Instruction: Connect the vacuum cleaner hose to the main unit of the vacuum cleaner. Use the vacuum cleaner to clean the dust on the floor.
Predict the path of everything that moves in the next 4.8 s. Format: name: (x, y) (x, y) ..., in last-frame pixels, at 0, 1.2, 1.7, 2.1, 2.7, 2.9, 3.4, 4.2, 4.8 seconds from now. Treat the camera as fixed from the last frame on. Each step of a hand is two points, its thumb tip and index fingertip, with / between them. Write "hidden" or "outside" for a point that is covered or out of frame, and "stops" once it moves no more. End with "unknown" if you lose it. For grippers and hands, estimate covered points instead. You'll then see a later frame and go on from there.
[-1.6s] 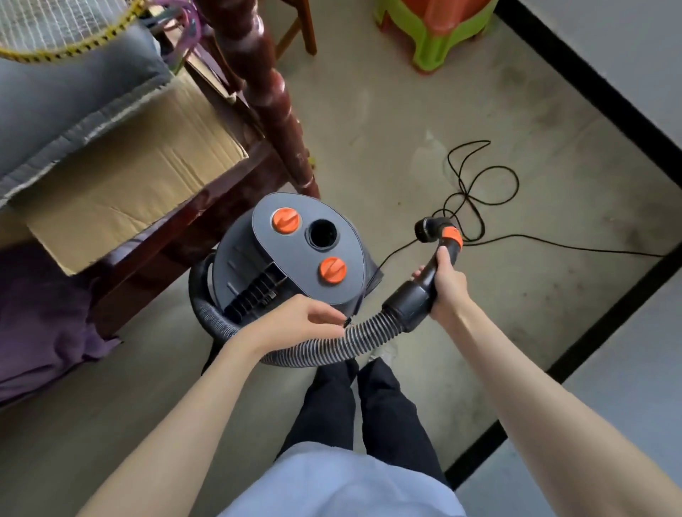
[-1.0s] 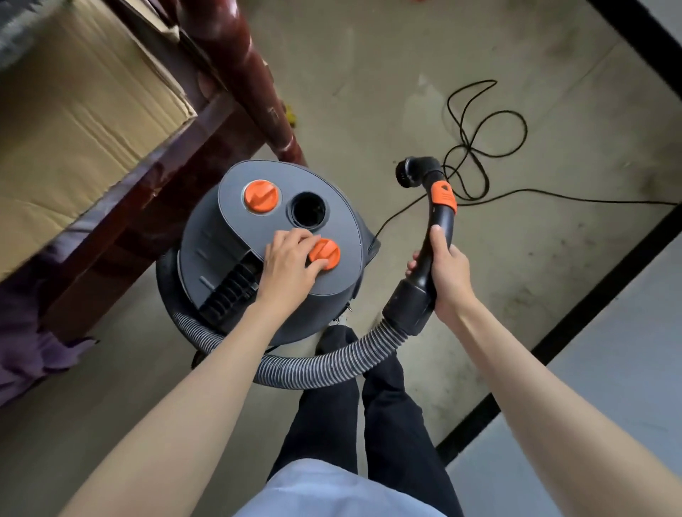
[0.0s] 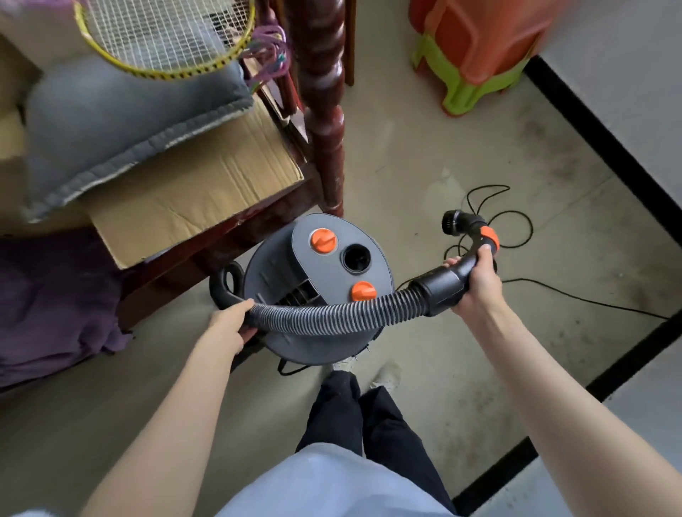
black ribbed vacuum hose with orange-collared handle and brush nozzle: (439, 290) (591, 162) outside outside outside (680, 67) (562, 135) (510, 159) (499, 157)
left hand: (254, 301)/(246, 308) (505, 188)/(514, 162) (616, 126)/(619, 111) (681, 107)/outside outside outside/(674, 72) (545, 91)/(540, 99) (512, 114)/(511, 124) (492, 121)/(483, 129)
right hand: (476, 243)/(462, 258) (680, 117)/(643, 135) outside outside outside outside (559, 106)/(558, 109) (508, 159)/(510, 162) (505, 150)/(505, 155)

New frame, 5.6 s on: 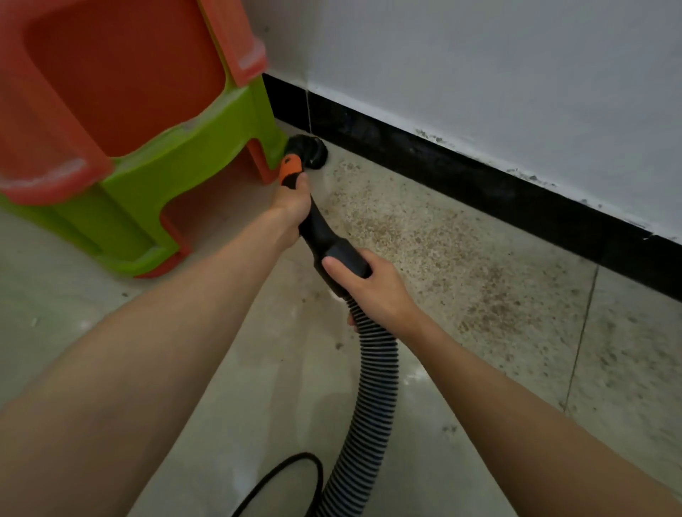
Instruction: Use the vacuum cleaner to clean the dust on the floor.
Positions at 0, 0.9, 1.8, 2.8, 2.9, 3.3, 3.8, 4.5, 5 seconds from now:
black ribbed vacuum hose with orange-collared handle and brush nozzle: (342, 265) (363, 252) (430, 296) (631, 419) (616, 413) (378, 329) (325, 285) (420, 328) (302, 276)
left hand: (304, 173)/(298, 190) (323, 170)/(316, 182) (387, 193)/(379, 205) (601, 259)/(552, 257) (597, 256)/(550, 259) (339, 216)/(331, 226) (300, 192)/(297, 205) (412, 228)/(398, 239) (281, 190)/(282, 207)
right hand: (324, 258)/(335, 268) (344, 244)/(356, 252) (417, 297)/(429, 294) (644, 434)/(650, 428) (632, 429)/(630, 420) (356, 343)/(371, 346) (300, 282)/(316, 292) (406, 323)/(418, 334) (279, 273)/(300, 287)

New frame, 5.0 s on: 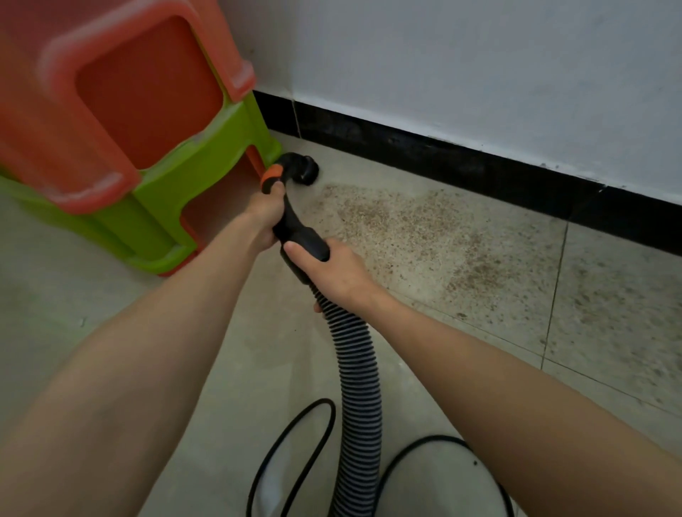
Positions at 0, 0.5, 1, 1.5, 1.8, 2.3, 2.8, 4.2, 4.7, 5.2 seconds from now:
black ribbed vacuum hose with orange-collared handle and brush nozzle: (305, 252) (347, 274) (435, 296) (402, 279) (340, 265) (319, 312) (358, 319) (311, 302) (303, 343) (372, 361)
left hand: (279, 183)/(281, 199) (325, 196)/(325, 215) (428, 210)/(420, 227) (387, 196)/(380, 214) (319, 187)/(308, 202) (290, 231)/(288, 247) (336, 234)/(335, 247) (297, 222)/(296, 238) (277, 253)/(283, 268) (364, 259)/(360, 275)
right hand: (285, 243)/(304, 257) (328, 265)/(345, 281) (423, 284)/(435, 299) (391, 268)/(401, 282) (327, 257)/(341, 276) (295, 309)/(316, 324) (339, 314)/(358, 329) (288, 300)/(312, 310) (279, 342)/(304, 353) (356, 358)/(371, 368)

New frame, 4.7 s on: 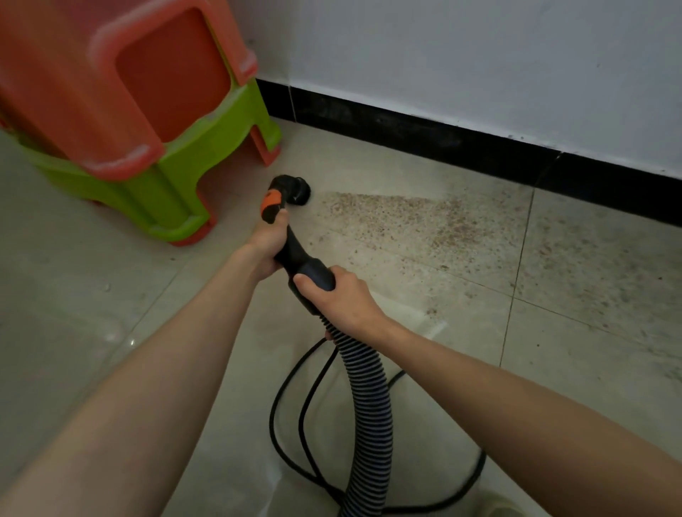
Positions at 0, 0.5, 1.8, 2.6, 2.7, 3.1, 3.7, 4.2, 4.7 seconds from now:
black ribbed vacuum hose with orange-collared handle and brush nozzle: (312, 282) (370, 292) (292, 301) (354, 325) (365, 325) (395, 334) (324, 323) (324, 330) (307, 370)
left hand: (286, 210)/(290, 227) (360, 211)/(357, 229) (270, 225)/(271, 242) (347, 244)/(344, 261) (359, 243)/(356, 259) (398, 240)/(392, 259) (331, 232)/(329, 252) (326, 240)/(324, 256) (280, 265)/(282, 286)
right hand: (295, 273)/(315, 286) (358, 280)/(370, 294) (273, 294)/(292, 302) (335, 319)/(349, 325) (348, 318)/(360, 326) (380, 318)/(389, 329) (305, 299)/(320, 292) (309, 293)/(313, 300) (280, 335)/(290, 339)

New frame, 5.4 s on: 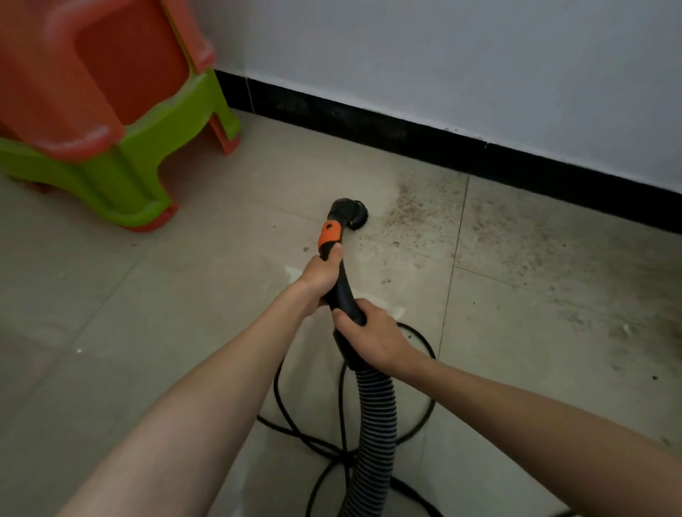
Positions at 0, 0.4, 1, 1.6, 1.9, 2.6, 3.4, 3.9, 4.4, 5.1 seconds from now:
black ribbed vacuum hose with orange-collared handle and brush nozzle: (355, 338) (373, 339) (261, 323) (363, 359) (388, 365) (302, 369) (401, 391) (370, 471) (352, 493) (384, 463)
left hand: (338, 244)/(339, 265) (361, 243)/(355, 266) (223, 240)/(217, 260) (342, 257)/(340, 280) (373, 260)/(369, 286) (244, 283)/(243, 300) (378, 280)/(377, 302) (379, 329)/(369, 346) (397, 357)/(383, 362) (474, 387)/(446, 378)
right hand: (333, 308)/(338, 314) (358, 306)/(360, 316) (240, 327)/(262, 322) (355, 342)/(354, 359) (381, 343)/(381, 361) (285, 358)/(295, 370) (392, 366)/(391, 377) (353, 433)/(349, 423) (412, 333)/(398, 352) (472, 334)/(466, 334)

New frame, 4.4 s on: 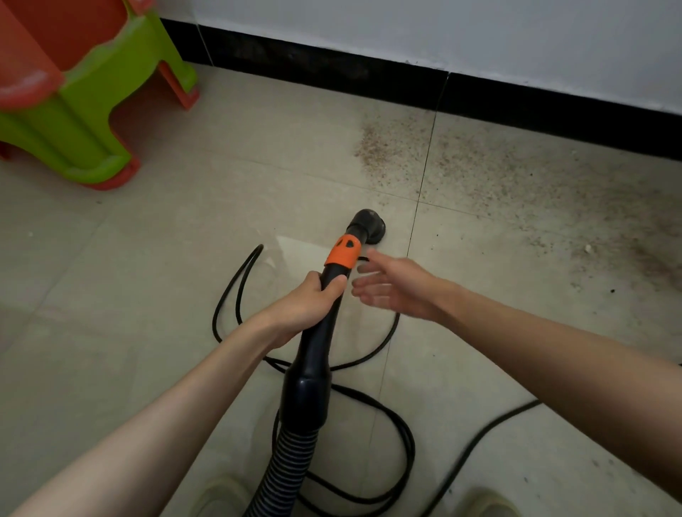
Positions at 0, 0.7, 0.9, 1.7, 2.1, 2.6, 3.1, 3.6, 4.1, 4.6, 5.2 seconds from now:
black ribbed vacuum hose with orange-collared handle and brush nozzle: (306, 394) (341, 373) (305, 427) (272, 406) (242, 395) (210, 383) (311, 328) (284, 290) (275, 312) (310, 261) (372, 193)
left hand: (344, 273)/(336, 283) (419, 295)/(397, 294) (384, 327)/(368, 329) (350, 305)/(337, 312) (296, 277)/(288, 289) (278, 266)/(270, 281) (371, 266)/(355, 271) (315, 217)/(310, 234) (321, 233)/(315, 253) (319, 183)/(320, 206) (340, 137)/(357, 163)
right hand: (361, 252)/(351, 274) (424, 253)/(419, 254) (384, 274)/(377, 276) (349, 255)/(342, 260) (290, 235)/(286, 239) (276, 225)/(268, 232) (391, 211)/(378, 216) (346, 259)/(338, 267) (338, 290)/(331, 296) (320, 251)/(302, 266) (363, 204)/(382, 202)

